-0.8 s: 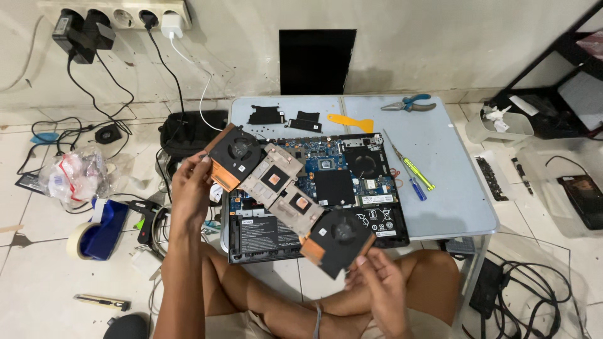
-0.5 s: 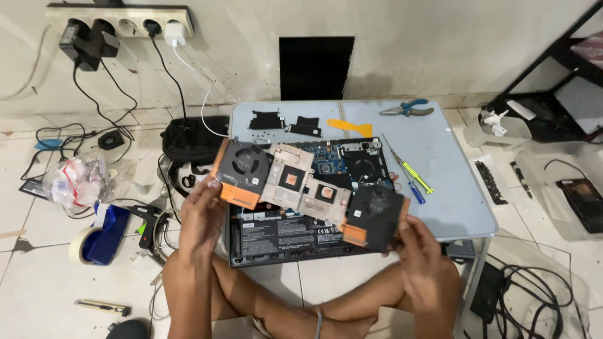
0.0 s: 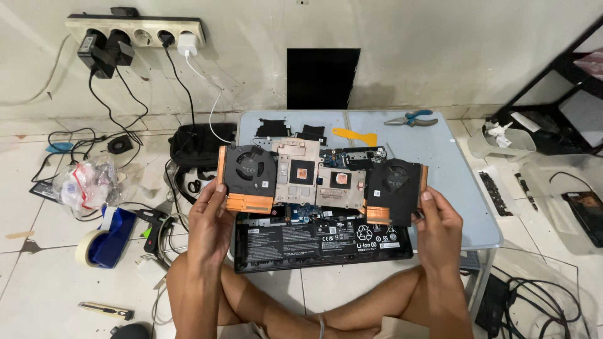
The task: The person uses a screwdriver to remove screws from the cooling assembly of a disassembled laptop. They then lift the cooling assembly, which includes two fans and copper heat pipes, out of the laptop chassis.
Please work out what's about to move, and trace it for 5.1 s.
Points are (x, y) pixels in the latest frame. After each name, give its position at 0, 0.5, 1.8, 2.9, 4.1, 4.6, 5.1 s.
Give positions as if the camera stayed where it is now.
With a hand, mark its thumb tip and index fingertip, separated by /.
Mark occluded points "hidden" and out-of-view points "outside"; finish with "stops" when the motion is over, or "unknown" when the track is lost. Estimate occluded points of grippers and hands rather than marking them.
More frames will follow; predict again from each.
dual-fan laptop cooling assembly: (320, 183) (324, 184) (328, 186) (330, 189) (348, 187) (339, 187) (333, 185)
left hand: (223, 188)/(227, 175) (229, 189)/(230, 177) (236, 193)/(235, 177) (234, 197)/(230, 180) (241, 202)/(235, 185) (234, 198)/(230, 182) (216, 188)/(212, 178)
right hand: (425, 193)/(418, 183) (424, 196)/(418, 186) (426, 195)/(422, 185) (437, 197)/(431, 189) (459, 194)/(449, 198) (449, 194)/(438, 198) (447, 199)/(440, 182)

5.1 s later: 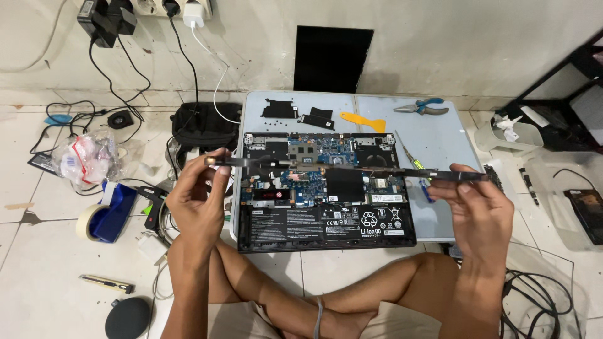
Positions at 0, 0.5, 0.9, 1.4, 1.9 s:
dual-fan laptop cooling assembly: (344, 169) (329, 171) (323, 175) (338, 178) (347, 182)
left hand: (224, 166)/(220, 155) (228, 178)/(211, 145) (205, 185)/(218, 163) (224, 185)/(234, 160) (229, 186)/(239, 163)
right hand: (458, 188)/(452, 171) (445, 183)/(442, 172) (434, 190)/(440, 170) (447, 196)/(450, 179) (459, 196)/(464, 177)

